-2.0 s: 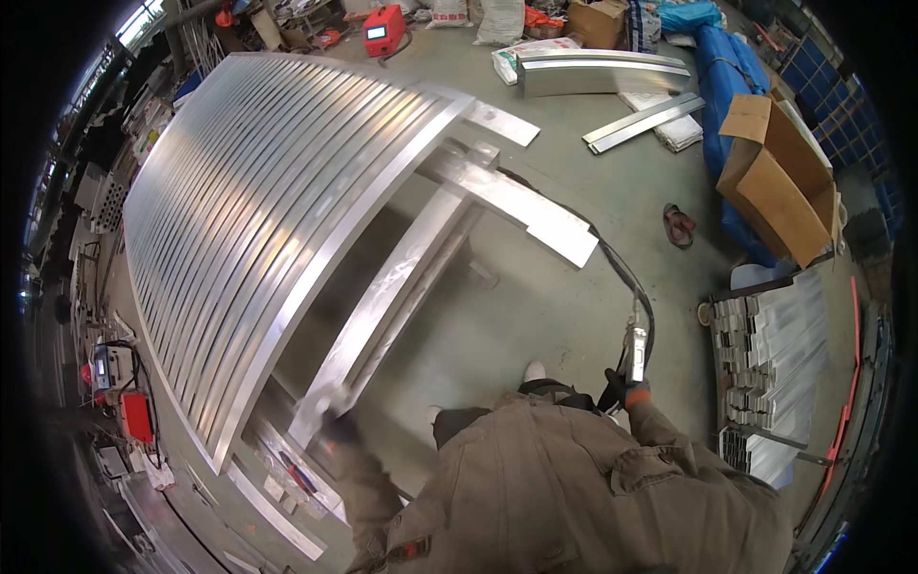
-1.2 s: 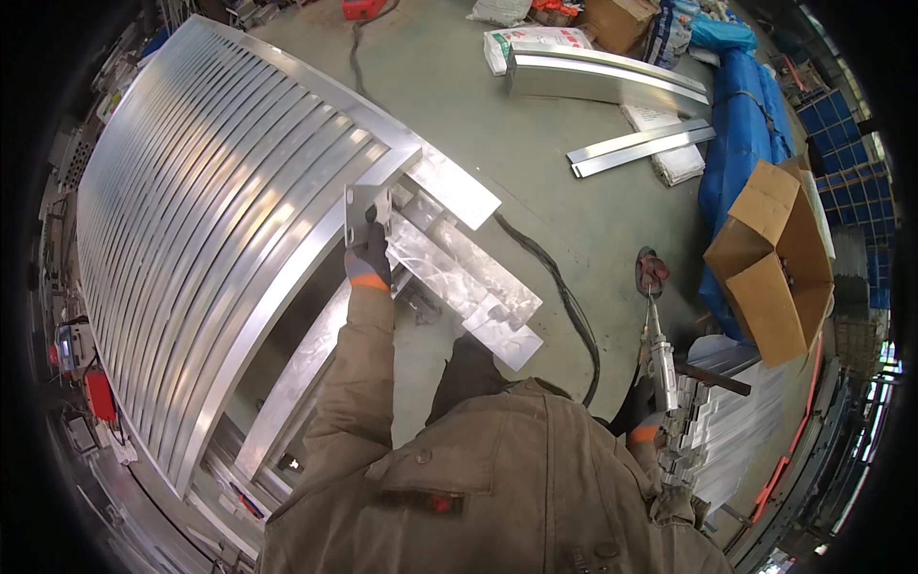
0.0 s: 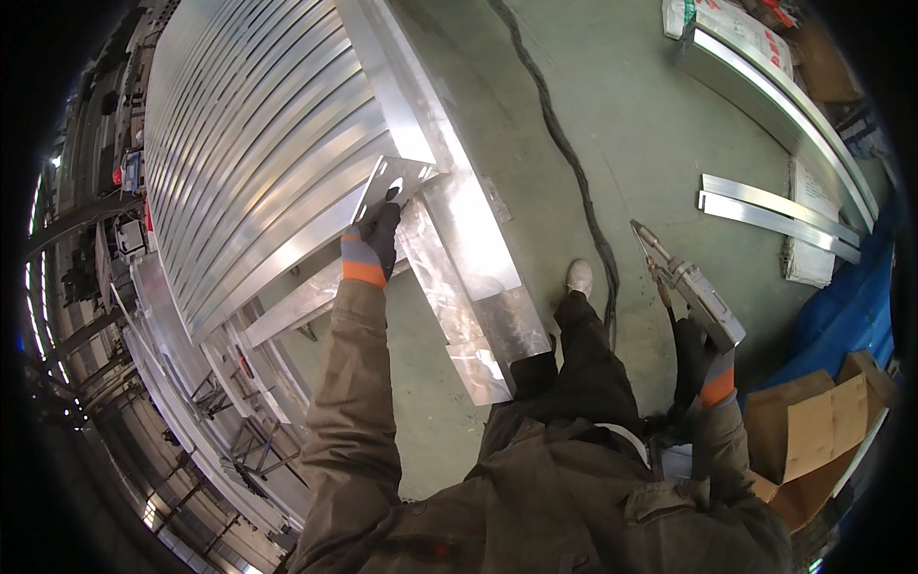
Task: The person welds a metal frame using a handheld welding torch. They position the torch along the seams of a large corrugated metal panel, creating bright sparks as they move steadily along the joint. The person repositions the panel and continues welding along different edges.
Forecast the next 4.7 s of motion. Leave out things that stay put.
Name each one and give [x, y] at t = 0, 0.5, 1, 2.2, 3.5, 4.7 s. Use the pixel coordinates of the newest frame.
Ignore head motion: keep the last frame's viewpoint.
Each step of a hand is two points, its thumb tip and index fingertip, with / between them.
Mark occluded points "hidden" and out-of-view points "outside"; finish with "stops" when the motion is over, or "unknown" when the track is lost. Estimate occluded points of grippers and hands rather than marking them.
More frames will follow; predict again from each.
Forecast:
silver handheld welding torch: [703, 301] [698, 255] [597, 149] [545, 145] [537, 146] [538, 148]
small metal plate with holes: [392, 188] [399, 188] [394, 216] [398, 225] stops
left hand: [392, 207]/[392, 195] [403, 205]/[402, 203] [401, 228]/[395, 215] [390, 251]/[392, 223] [395, 238]/[392, 218] [398, 236]/[392, 220]
right hand: [687, 326]/[690, 314] [685, 296]/[678, 289] [603, 184]/[589, 164] [544, 170]/[533, 154] [536, 169]/[527, 151] [539, 178]/[528, 157]

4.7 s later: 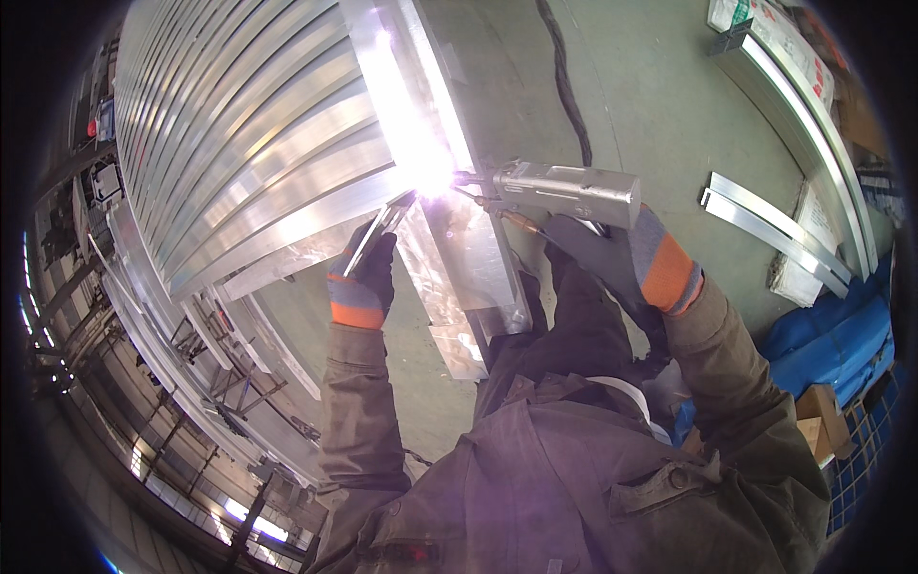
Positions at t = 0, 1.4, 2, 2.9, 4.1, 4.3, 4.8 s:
silver handheld welding torch: [562, 189] [564, 186] [594, 195] [607, 291] [642, 245] [661, 227] [642, 242]
small metal plate with holes: [382, 228] [381, 231] [382, 224] [391, 180] [473, 292] [488, 242] [501, 224]
left hand: [388, 241]/[382, 221] [388, 241]/[382, 223] [387, 243]/[378, 220] [398, 196]/[383, 196] [463, 298]/[456, 288] [478, 246]/[465, 237] [484, 250]/[474, 226]
right hand: [557, 231]/[548, 194] [557, 223]/[548, 183] [591, 226]/[582, 195] [591, 322]/[598, 295] [627, 283]/[628, 270] [647, 266]/[649, 264] [627, 290]/[632, 270]

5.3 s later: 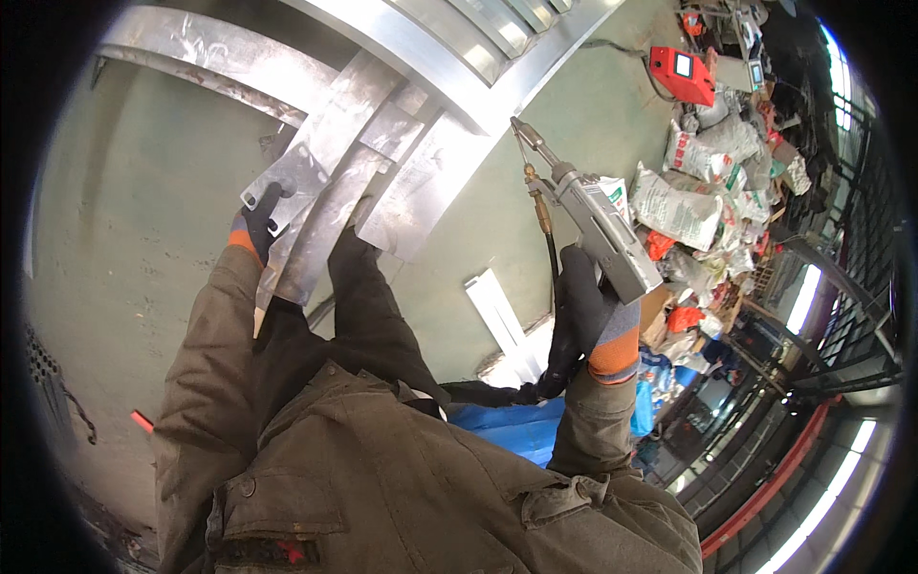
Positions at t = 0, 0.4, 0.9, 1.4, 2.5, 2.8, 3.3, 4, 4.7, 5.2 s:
silver handheld welding torch: [600, 230] [593, 199] [590, 189] [587, 181] [582, 185] [581, 186] [582, 194] [581, 205] [580, 216] [578, 223]
black torch cable: [495, 395] [511, 386] [510, 383] [509, 382] [506, 385] [505, 386] [504, 390] [504, 395] [502, 400] [501, 403]
left hand: [268, 181]/[273, 191] [283, 210]/[278, 231] [286, 231]/[253, 192] stops
right hand: [570, 253]/[569, 247] [559, 222]/[560, 220] [556, 210]/[559, 210] [553, 201]/[558, 203] [549, 206]/[555, 208] [548, 204]/[553, 207] [550, 219]/[552, 220] [550, 222]/[550, 235] [547, 237]/[548, 241] [547, 244]/[549, 247]

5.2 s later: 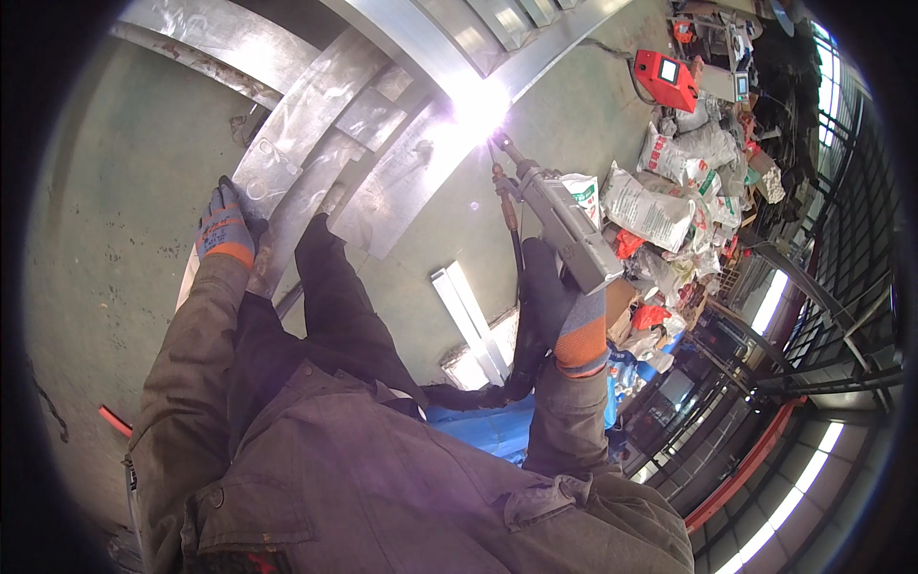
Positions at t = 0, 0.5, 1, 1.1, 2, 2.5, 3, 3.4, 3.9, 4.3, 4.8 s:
silver handheld welding torch: [565, 228] [563, 237] [572, 222] [575, 213] [558, 196] [559, 194] [556, 199] [553, 204] [554, 211] [552, 217] [550, 224]
black torch cable: [468, 399] [468, 401] [466, 392] [469, 381] [472, 357] [472, 357] [471, 361] [471, 365] [472, 369] stops
right hand: [531, 248]/[533, 252] [530, 256]/[531, 258] [538, 244]/[538, 241] [538, 235]/[539, 228] [527, 216]/[527, 207] [527, 215]/[525, 212] [526, 220]/[524, 214] [522, 226]/[521, 225] [523, 230]/[521, 231] [519, 239]/[518, 237] [518, 247]/[516, 244]

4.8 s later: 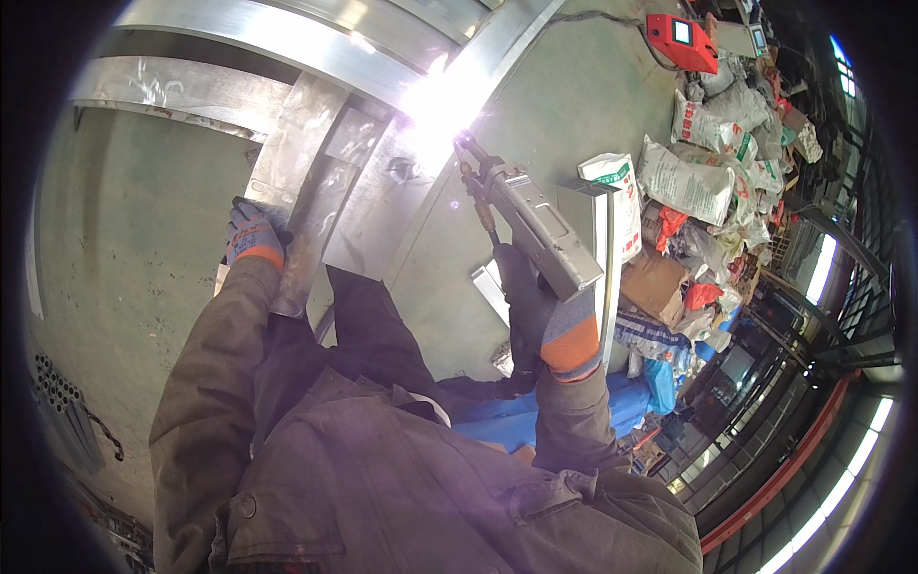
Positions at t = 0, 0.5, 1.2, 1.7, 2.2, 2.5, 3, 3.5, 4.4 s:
silver handheld welding torch: [538, 225] [538, 232] [537, 243] [535, 254] [536, 246] [529, 247] [490, 253] [480, 258] [568, 334]
black torch cable: [476, 389] [476, 393] [477, 398] [479, 403] [478, 397] [468, 379] [456, 361] [526, 66] [526, 66]
left hand: [284, 239]/[234, 200] [285, 238]/[236, 201] [284, 239]/[234, 198] [284, 236]/[234, 197] [283, 238]/[236, 202] [286, 239]/[238, 202] [286, 240]/[235, 202] [283, 242]/[233, 202] [269, 230]/[216, 190]
right hand: [502, 256]/[505, 251] [502, 260]/[507, 249] [502, 271]/[504, 266] [503, 281]/[508, 265] [500, 274]/[508, 256] [491, 272]/[500, 255] [460, 274]/[472, 255] [458, 284]/[469, 264] [547, 354]/[547, 349]

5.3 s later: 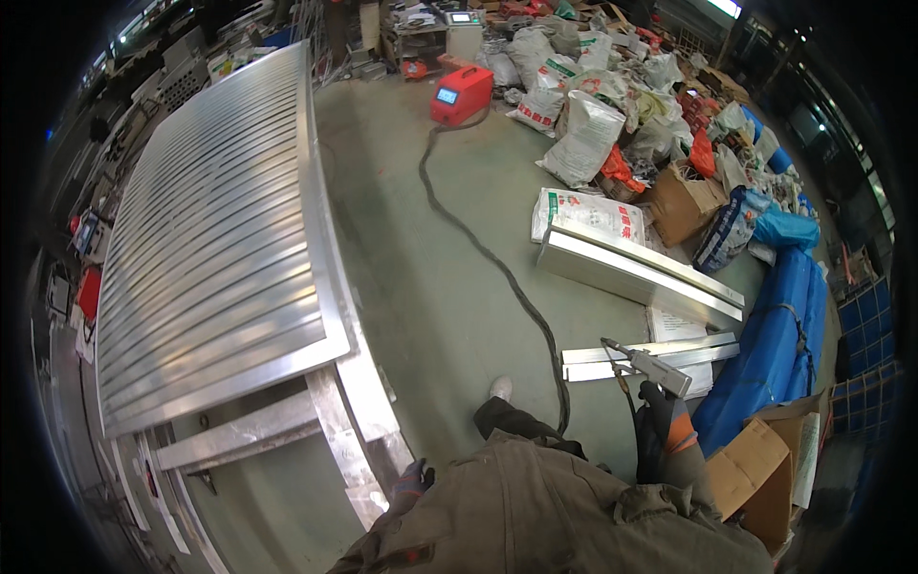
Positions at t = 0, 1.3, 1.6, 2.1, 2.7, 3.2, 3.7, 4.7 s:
silver handheld welding torch: [657, 370] [587, 234] [328, 168] [232, 41] [177, 31] [160, 51] [152, 61] [158, 257]
black torch cable: [509, 276] [597, 294] [532, 325] [452, 370] [450, 346] [438, 354] [475, 381] [430, 355]
left hand: [430, 467]/[418, 456] [496, 244]/[516, 261] [425, 224]/[439, 267] [364, 193]/[354, 230] [339, 213]/[329, 233] [377, 265]/[386, 277] [358, 273]/[357, 291] [346, 186]/[347, 195]
right hand: [644, 387]/[643, 387] [582, 217]/[587, 257] [354, 160]/[371, 196] [243, 46]/[238, 71] [184, 37]/[177, 56] [162, 31]/[148, 49] [168, 64]/[147, 74] [176, 242]/[176, 257]

